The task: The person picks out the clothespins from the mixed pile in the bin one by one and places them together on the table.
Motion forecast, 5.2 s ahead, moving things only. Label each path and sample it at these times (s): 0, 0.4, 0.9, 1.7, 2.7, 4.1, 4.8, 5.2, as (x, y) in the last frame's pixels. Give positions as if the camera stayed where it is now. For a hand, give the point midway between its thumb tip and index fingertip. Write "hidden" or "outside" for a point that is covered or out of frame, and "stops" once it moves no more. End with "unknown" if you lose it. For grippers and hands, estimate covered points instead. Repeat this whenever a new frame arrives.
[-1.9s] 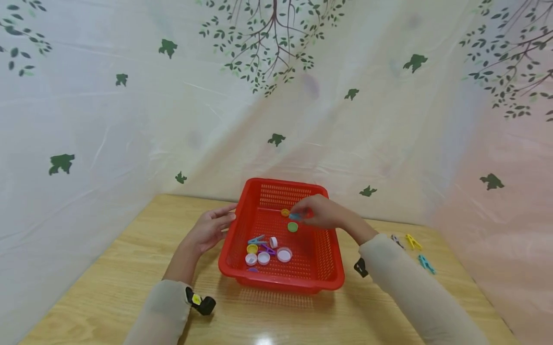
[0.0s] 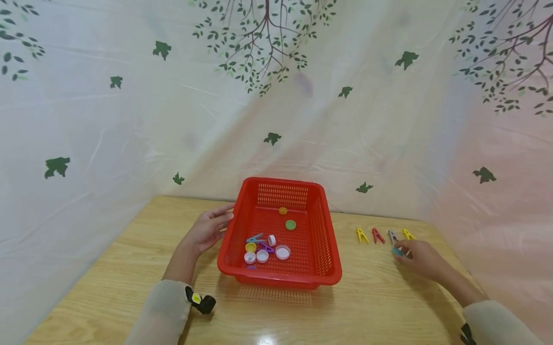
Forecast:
right hand: (394, 253) (396, 258) (400, 258) (392, 237) (324, 191) (253, 220) (252, 237) (254, 244)

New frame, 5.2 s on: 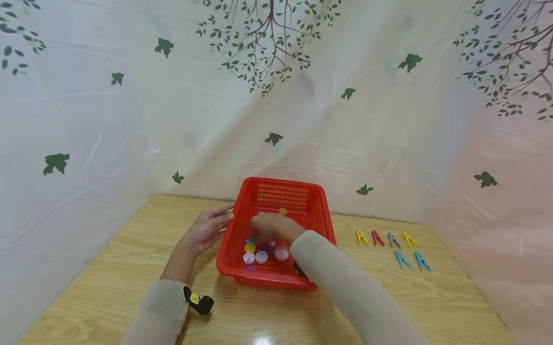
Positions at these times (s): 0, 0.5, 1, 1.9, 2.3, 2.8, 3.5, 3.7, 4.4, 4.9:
light blue clothespin: (252, 241) (253, 240) (253, 232) (254, 214) (268, 202) (296, 197) (344, 212) (356, 220) (376, 244) (383, 256)
right hand: (254, 244) (253, 244) (253, 236) (254, 217) (270, 205) (297, 201) (344, 215) (355, 224) (373, 247) (379, 261)

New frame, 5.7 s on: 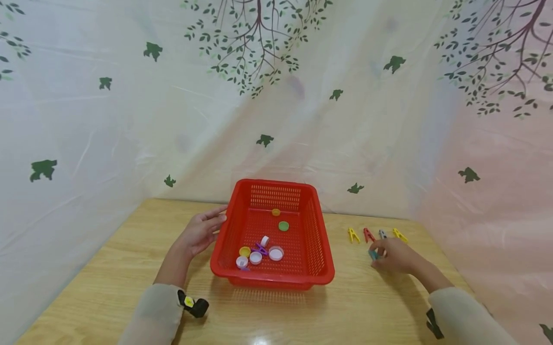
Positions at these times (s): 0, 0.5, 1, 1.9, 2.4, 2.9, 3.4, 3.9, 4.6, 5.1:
right hand: (371, 260) (371, 257) (357, 234) (309, 209) (273, 212) (258, 219) (251, 231) (251, 244) (255, 252) (257, 243)

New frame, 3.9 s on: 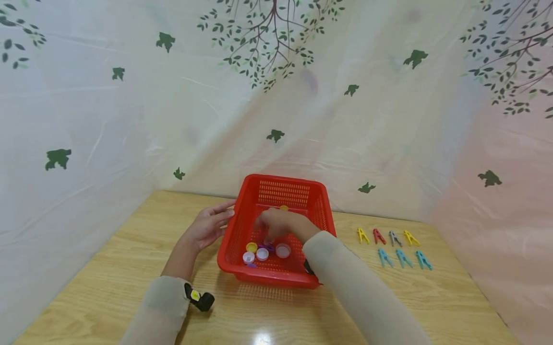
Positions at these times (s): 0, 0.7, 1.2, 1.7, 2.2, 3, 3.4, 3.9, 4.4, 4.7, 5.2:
purple clothespin: (267, 247) (264, 245) (266, 239) (269, 241) (267, 240) (263, 238) (262, 228) (271, 208) (306, 202) (333, 206) (362, 221)
right hand: (259, 240) (262, 248) (265, 239) (267, 242) (266, 242) (264, 242) (262, 231) (270, 212) (307, 205) (333, 209) (360, 226)

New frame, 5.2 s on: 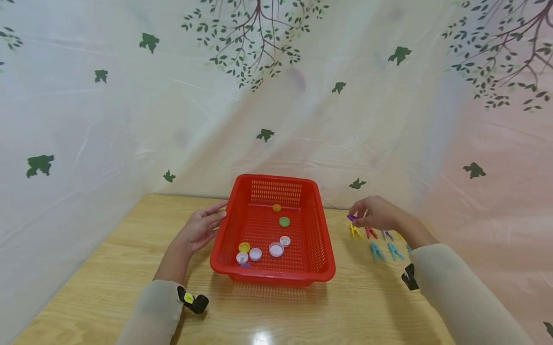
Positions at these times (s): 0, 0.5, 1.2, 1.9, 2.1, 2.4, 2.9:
purple clothespin: (353, 218) (360, 236) (358, 250) stops
right hand: (350, 222) (357, 239) (354, 255) (356, 254) (356, 254) (356, 253) (358, 237)

